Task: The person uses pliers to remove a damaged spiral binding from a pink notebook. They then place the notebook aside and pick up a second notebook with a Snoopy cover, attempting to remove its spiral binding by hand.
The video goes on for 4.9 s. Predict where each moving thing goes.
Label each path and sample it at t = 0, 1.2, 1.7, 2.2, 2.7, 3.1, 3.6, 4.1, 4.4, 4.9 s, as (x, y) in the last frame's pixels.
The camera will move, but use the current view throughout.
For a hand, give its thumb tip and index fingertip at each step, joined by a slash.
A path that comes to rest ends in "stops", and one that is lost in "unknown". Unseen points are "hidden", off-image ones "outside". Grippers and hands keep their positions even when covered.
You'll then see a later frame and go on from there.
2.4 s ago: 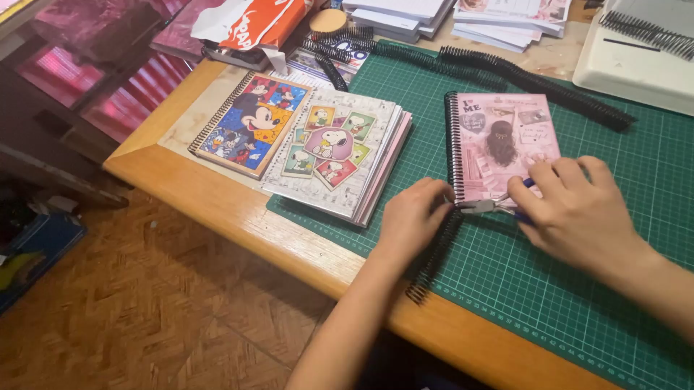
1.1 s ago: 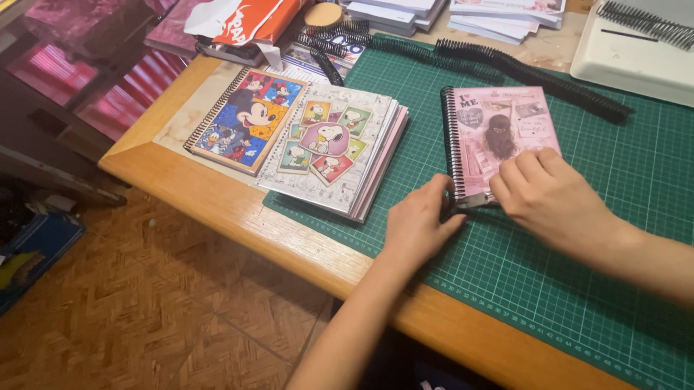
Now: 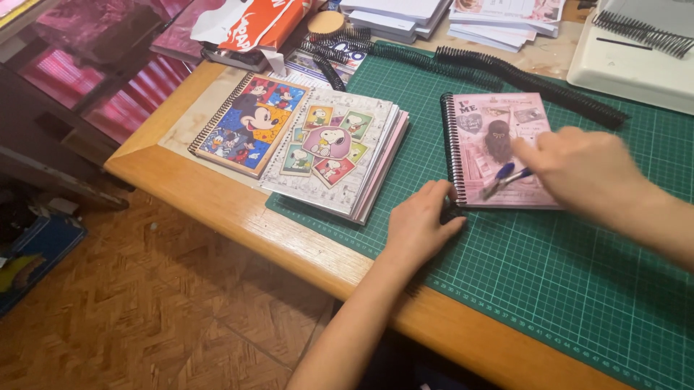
blue-handled pliers: (506, 178) (511, 163) (497, 205) (491, 203) (489, 205) (487, 201) (483, 198) (515, 155) (525, 141) (537, 133)
black spiral coil piece: (448, 214) hidden (445, 215) (445, 213) (445, 214) (446, 214) (446, 214) (468, 173) (478, 154) (478, 140)
left hand: (464, 221)/(451, 202) (472, 184)/(463, 189) (461, 224)/(446, 206) (462, 224)/(447, 209) (461, 224)/(447, 211) (462, 225)/(447, 211) (465, 226)/(444, 205) (485, 178)/(467, 167) (496, 155)/(484, 146) (505, 139)/(498, 126)
right hand: (536, 158)/(533, 150) (522, 175)/(525, 138) (532, 196)/(527, 185) (531, 191)/(525, 188) (529, 191)/(519, 186) (503, 182)/(523, 192) (502, 166)/(513, 175) (543, 131)/(534, 121) (572, 133)/(532, 110) (563, 129)/(566, 123)

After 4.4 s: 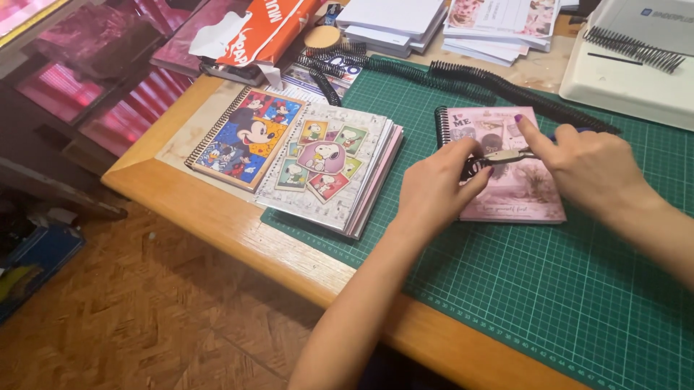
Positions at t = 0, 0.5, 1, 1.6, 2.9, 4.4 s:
blue-handled pliers: (518, 155) (531, 147) (520, 148) (496, 173) (526, 175) (551, 160)
black spiral coil piece: (471, 169) (471, 155) (492, 88) (499, 133) hidden (599, 154)
left hand: (489, 171)/(476, 161) (496, 155)/(489, 143) (420, 122)/(432, 107) (499, 194)/(497, 206) (509, 197)/(512, 209) (530, 181)/(539, 192)
right hand: (565, 148)/(525, 125) (556, 143)/(558, 138) (521, 169)/(517, 181) (491, 180)/(493, 191) (581, 185)/(582, 171) (591, 160)/(589, 136)

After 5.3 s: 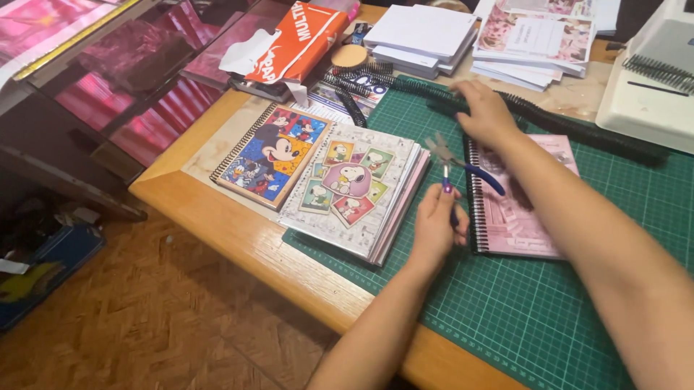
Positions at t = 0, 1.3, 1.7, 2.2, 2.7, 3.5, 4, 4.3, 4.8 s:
pink spiral notebook: (523, 195) (532, 196) (539, 187) (544, 181) (533, 196) (560, 178) (570, 164) (587, 153) (601, 142)
blue-handled pliers: (458, 173) (656, 214) outside outside outside outside outside hidden hidden
black spiral coil piece: (447, 104) (486, 122) stops
left hand: (447, 188)/(458, 197) (478, 203)/(474, 174) (488, 172)/(491, 175) (505, 172)/(498, 159) (474, 136)/(467, 145) (503, 169)/(483, 165) (496, 166)/(500, 170) (518, 186)/(490, 174) (500, 164)/(517, 187)
right hand: (459, 116)/(450, 90) (615, 182)/(597, 166) (571, 203)/(568, 155) (572, 177)/(579, 144) (558, 189)/(562, 154) (589, 171)/(596, 143) (600, 159)/(608, 138) (616, 154)/(625, 134) (636, 143)/(644, 125)

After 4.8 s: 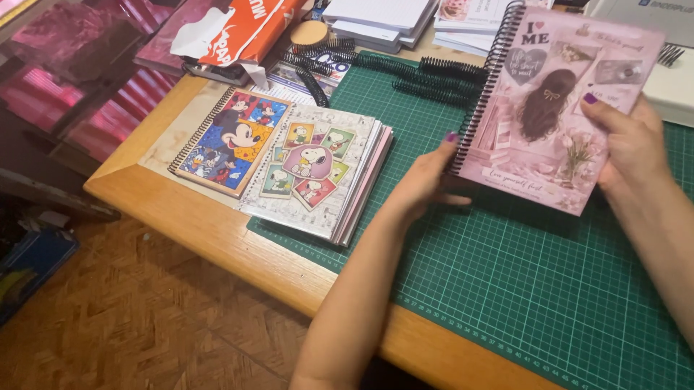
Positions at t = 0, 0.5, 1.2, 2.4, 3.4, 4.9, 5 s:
pink spiral notebook: (553, 108) (572, 97) (573, 96) (523, 142) (535, 131) (516, 143) (520, 144)
left hand: (456, 136)/(476, 158) (458, 140)/(473, 165) (464, 150)/(460, 171) (461, 131)/(472, 141) (466, 127)/(465, 125) (498, 218)/(497, 119) (494, 224)/(501, 141)
right hand: (584, 106)/(591, 89) (602, 99)/(623, 72) (608, 96)/(620, 75) (547, 136)/(551, 107) (561, 125)/(568, 102) (563, 110)/(531, 122) (569, 107)/(525, 104)

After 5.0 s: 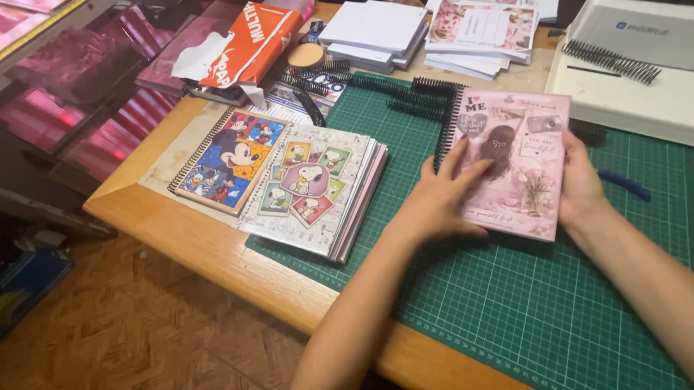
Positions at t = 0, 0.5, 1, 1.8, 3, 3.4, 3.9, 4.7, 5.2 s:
pink spiral notebook: (506, 163) (505, 139) (512, 128) (492, 147) (499, 145) (505, 147) (506, 146) (507, 144) (517, 141)
left hand: (484, 241)/(489, 160) (516, 216)/(544, 186) (525, 203)/(555, 190) (522, 221)/(554, 188) (378, 145)/(368, 155) (412, 160)/(404, 150) (422, 163)/(413, 159) (428, 160)/(414, 153) (501, 203)/(500, 159)
right hand: (551, 127)/(510, 124) (552, 127)/(504, 128) (574, 168)/(522, 167) (569, 114)/(494, 131) (532, 161)/(526, 129) (537, 159)/(525, 130) (575, 121)/(519, 104) (599, 118)/(521, 107) (603, 123)/(516, 107)

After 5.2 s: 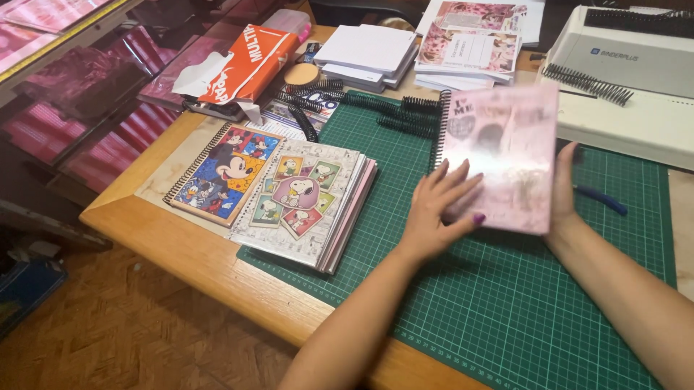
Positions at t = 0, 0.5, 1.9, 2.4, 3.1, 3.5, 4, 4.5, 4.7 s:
pink spiral notebook: (497, 158) (483, 168) (416, 143) (427, 151) (465, 146) (443, 155) (463, 183) stops
left hand: (482, 217)/(482, 175) (439, 187)/(428, 164) (403, 156)/(402, 156) (409, 174)/(407, 164) (428, 162)/(408, 152) (402, 163)/(398, 155) (412, 156)/(408, 153) (404, 129)/(394, 136) (407, 125)/(395, 133)
right hand: (572, 142)/(497, 126) (517, 182)/(495, 143) (418, 249)/(413, 215) (457, 210)/(449, 188) (483, 185)/(486, 159) (529, 156)/(496, 152) (490, 192)/(484, 160) stops

